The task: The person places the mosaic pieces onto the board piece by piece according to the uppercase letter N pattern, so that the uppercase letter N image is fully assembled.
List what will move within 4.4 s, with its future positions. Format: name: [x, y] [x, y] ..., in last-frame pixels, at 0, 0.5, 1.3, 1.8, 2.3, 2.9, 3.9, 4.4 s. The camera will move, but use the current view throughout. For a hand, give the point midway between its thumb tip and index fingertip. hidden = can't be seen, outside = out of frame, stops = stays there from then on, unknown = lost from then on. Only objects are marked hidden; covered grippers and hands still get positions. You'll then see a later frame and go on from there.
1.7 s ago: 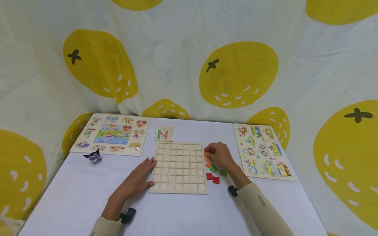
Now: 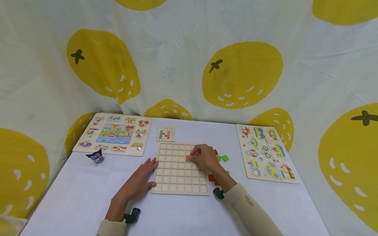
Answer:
orange square tile: hidden hidden [209, 159] [210, 159] [210, 160] [202, 160] [188, 165] [188, 165]
right hand: [194, 158] [193, 159] [210, 156] [213, 160] [212, 158] [206, 160] [193, 165] [195, 165]

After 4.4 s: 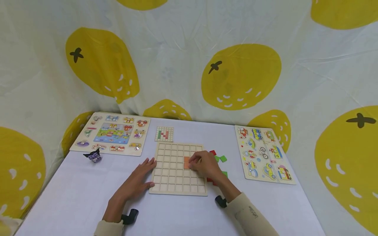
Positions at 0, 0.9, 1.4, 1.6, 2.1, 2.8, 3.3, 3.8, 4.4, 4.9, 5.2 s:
orange square tile: hidden [209, 167] [209, 166] [207, 165] [196, 167] [187, 173] stops
right hand: [193, 165] [212, 166] [212, 165] [211, 164] [201, 167] [192, 173] [194, 170] [208, 155] [216, 152] [212, 154] [211, 155]

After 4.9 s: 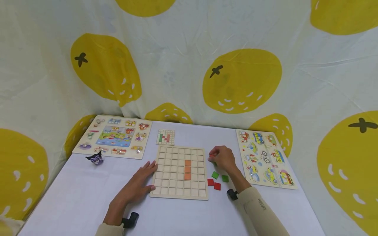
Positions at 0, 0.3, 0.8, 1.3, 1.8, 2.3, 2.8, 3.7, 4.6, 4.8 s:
red square tile: [213, 156] [210, 158] [201, 167] [191, 177] [187, 183] stops
red square tile: [211, 182] [211, 182] [211, 182] [211, 182] [211, 182] [211, 182] [211, 182] [211, 182] [203, 176] [196, 175]
right hand: [213, 158] [212, 158] [205, 166] [197, 177] [193, 183] [193, 184] [204, 172] [213, 184] [208, 176] [203, 175]

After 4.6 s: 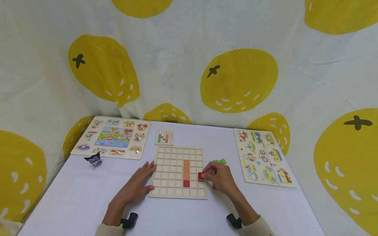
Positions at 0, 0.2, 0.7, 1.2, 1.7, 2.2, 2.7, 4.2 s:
red square tile: [201, 176] [195, 175] [184, 176] [180, 176] stops
red square tile: [214, 187] [214, 187] [214, 187] [214, 187] [214, 187] [215, 186] [216, 185] [195, 178]
right hand: [206, 175] [201, 175] [190, 175] [184, 175] [185, 176] [201, 181] [221, 187] [200, 178]

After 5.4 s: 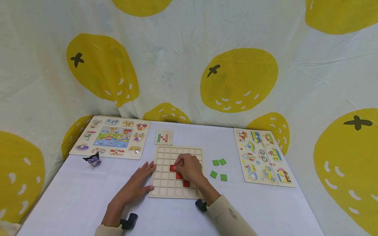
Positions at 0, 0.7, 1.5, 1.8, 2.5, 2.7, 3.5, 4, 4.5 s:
green square tile: [213, 174] [213, 174] [213, 174] [213, 174] [212, 174] [211, 175] [196, 167] [179, 166] [169, 162]
right hand: [178, 167] [179, 167] [207, 168] [216, 173] [216, 174] [216, 174] [201, 166] [184, 164] [174, 162]

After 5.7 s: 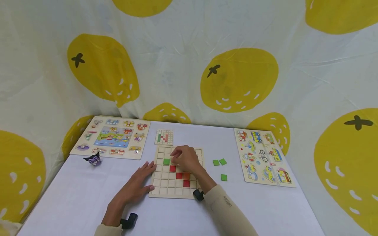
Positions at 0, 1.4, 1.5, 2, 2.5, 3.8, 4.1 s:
green square tile: [216, 163] [216, 162] [216, 162] [216, 163] [213, 162] [172, 166] [168, 167]
right hand: [175, 159] [218, 163] [219, 163] [219, 164] [215, 163] [176, 166] [173, 167]

